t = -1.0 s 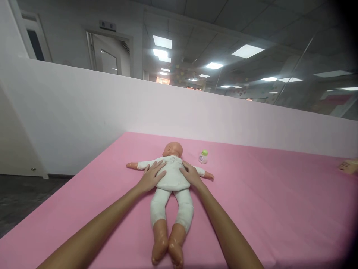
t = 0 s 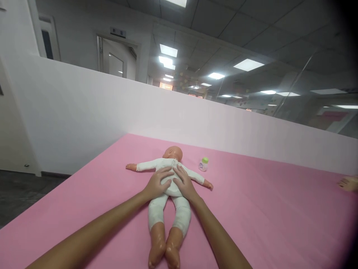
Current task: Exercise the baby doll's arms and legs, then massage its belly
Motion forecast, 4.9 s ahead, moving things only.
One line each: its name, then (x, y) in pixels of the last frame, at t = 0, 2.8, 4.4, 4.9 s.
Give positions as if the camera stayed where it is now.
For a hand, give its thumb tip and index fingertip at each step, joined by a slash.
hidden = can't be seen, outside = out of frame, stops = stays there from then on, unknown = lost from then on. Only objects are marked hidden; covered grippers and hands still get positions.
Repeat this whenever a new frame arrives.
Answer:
right hand: (172, 177)/(172, 167) (180, 182)/(181, 172) unknown

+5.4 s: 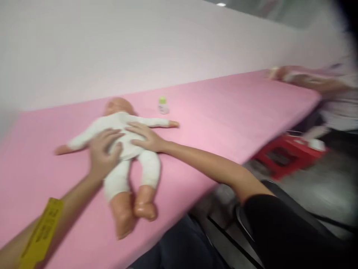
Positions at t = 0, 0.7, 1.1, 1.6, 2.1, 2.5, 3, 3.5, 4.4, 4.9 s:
right hand: (129, 142)/(127, 129) (127, 146)/(121, 126) (121, 145)/(117, 137) (123, 147)/(114, 133) (124, 146)/(115, 141) (122, 152)/(115, 136) (123, 143)/(120, 141) (125, 142)/(122, 139) (125, 143)/(118, 138) (125, 143)/(118, 138)

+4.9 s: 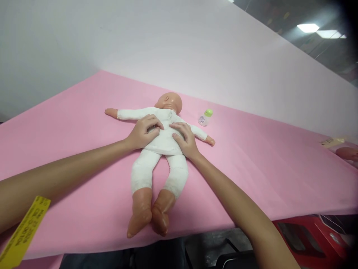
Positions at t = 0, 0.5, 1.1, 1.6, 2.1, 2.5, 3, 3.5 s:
left hand: (157, 129)/(163, 131) (158, 129)/(163, 131) (156, 132)/(161, 134) (156, 132)/(162, 134) (162, 134)/(167, 128) stops
right hand: (173, 134)/(169, 127) (173, 134)/(169, 126) (172, 137)/(168, 129) (175, 138)/(169, 130) (171, 139)/(170, 126) stops

